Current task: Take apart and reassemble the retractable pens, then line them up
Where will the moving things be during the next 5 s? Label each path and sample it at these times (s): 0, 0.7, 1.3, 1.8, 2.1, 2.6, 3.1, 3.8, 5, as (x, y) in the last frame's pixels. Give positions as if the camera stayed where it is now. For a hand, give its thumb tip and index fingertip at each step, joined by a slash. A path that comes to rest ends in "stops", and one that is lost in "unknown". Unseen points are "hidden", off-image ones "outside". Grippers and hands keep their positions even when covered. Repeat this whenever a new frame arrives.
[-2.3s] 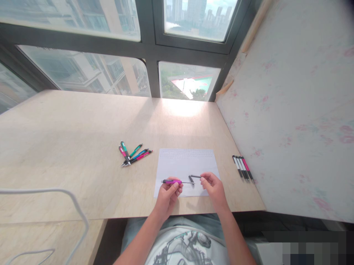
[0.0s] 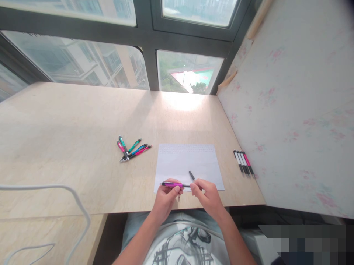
purple retractable pen: (173, 185) (170, 179) stops
black inner pen tube: (187, 186) (184, 179) (184, 176) (182, 174) (184, 176) (182, 177) (182, 175) (182, 174) hidden
black rubber pen grip: (191, 175) (191, 175) (191, 175) (191, 175) (191, 175) (191, 174) (191, 174) (196, 171) (182, 175)
left hand: (180, 187)/(180, 185) (175, 181)/(175, 178) (175, 177)/(175, 175) (173, 176)/(173, 174) (175, 178)/(175, 175) (175, 179)/(176, 177) (174, 177)/(174, 174) stops
right hand: (192, 184)/(193, 196) (197, 180)/(193, 174) (196, 170)/(192, 177) (194, 178)/(192, 172) (189, 179)/(186, 172) (185, 178)/(186, 182) (192, 178)/(190, 170) (196, 175)/(196, 169) (186, 192)/(182, 193)

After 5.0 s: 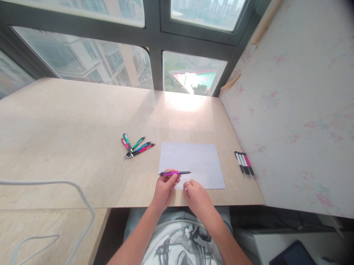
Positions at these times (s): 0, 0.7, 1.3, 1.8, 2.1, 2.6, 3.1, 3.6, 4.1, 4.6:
purple retractable pen: (173, 174) (173, 174) (175, 174) (175, 174) (175, 175) (176, 174) (177, 175) (176, 173) (180, 173) (182, 175)
silver pen tip cone: (186, 190) (194, 173) (193, 174) hidden hidden hidden hidden hidden hidden hidden
left hand: (177, 176)/(177, 172) (178, 175)/(177, 172) (179, 176)/(179, 173) (178, 176)/(179, 173) (179, 177)/(179, 174) (180, 177)/(180, 174) (180, 176)/(180, 174) (180, 175)/(180, 174) (184, 178)/(184, 178) (182, 178)/(183, 176)
right hand: (188, 190)/(183, 191) (195, 172)/(194, 171) (193, 173)/(193, 178) (194, 175)/(193, 181) (197, 172)/(191, 178) (194, 174)/(192, 180) (194, 174)/(195, 184) (192, 178)/(190, 185) (189, 186)/(183, 179) (188, 188)/(183, 176)

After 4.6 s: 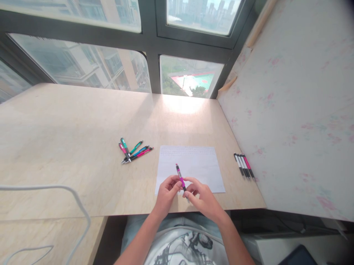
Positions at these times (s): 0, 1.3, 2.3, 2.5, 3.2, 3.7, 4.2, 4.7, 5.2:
purple retractable pen: (181, 180) (183, 182) (195, 170) (206, 166) (217, 163) (217, 163) (215, 161) (212, 158) (206, 156)
left hand: (181, 183)/(182, 180) (184, 184)/(184, 182) (187, 186)/(189, 185) (188, 187)/(188, 183) (187, 186)/(188, 186) stops
right hand: (187, 193)/(182, 181) (186, 190)/(186, 172) (192, 173)/(205, 156) (203, 167)/(217, 155) (214, 163)/(231, 154) (214, 163)/(231, 154) (212, 162)/(227, 152) (206, 157)/(214, 149) (196, 149)/(193, 154)

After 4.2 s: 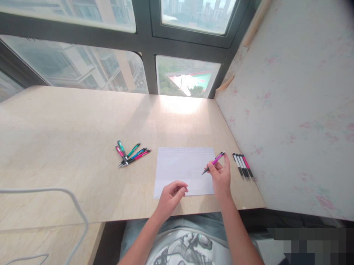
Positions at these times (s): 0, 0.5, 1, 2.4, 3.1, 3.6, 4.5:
purple retractable pen: (214, 163) (211, 159) (204, 157) (202, 156) (215, 164) (228, 165) (223, 163)
right hand: (211, 163)/(226, 153) (205, 159)/(213, 150) (194, 151)/(192, 155) (195, 152)/(197, 160) (210, 160)/(217, 153) (225, 167)/(229, 157) (227, 168)/(227, 166)

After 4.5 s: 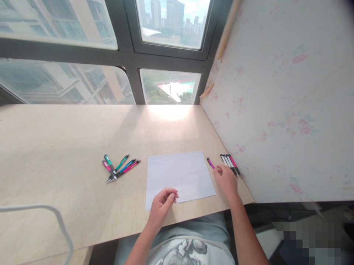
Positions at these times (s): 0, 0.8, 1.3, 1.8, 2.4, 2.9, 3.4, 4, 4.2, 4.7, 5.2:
purple retractable pen: (212, 166) (223, 161) (224, 166) stops
pink and white retractable pen: (107, 166) (107, 166) (107, 166) (107, 166) (105, 170) (165, 187) (168, 192) (167, 195) (166, 195) stops
left hand: (175, 194)/(177, 194) (175, 193)/(177, 193) (161, 188)/(163, 185) (107, 173)/(104, 174) (109, 171)/(105, 169) (168, 188)/(165, 185) (173, 193)/(174, 187) (177, 195)/(178, 192) (176, 192)/(177, 192) (172, 192)/(173, 190) (172, 192)/(174, 191)
right hand: (216, 170)/(217, 168) (227, 167)/(227, 167) (202, 172)/(201, 173) (208, 172)/(206, 172) unknown

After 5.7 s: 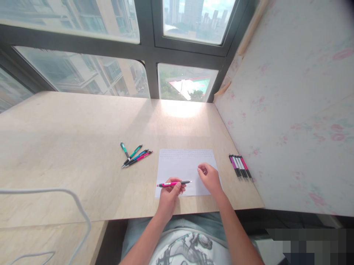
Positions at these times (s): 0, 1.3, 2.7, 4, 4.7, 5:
silver pen tip cone: (199, 168) (185, 162) stops
black rubber pen grip: (185, 182) (185, 181) (191, 161) (188, 164) stops
right hand: (199, 169)/(198, 169) (188, 165)/(187, 165) (193, 164)/(189, 161) (192, 181)/(191, 191) (190, 184)/(189, 181) (191, 183)/(189, 184)

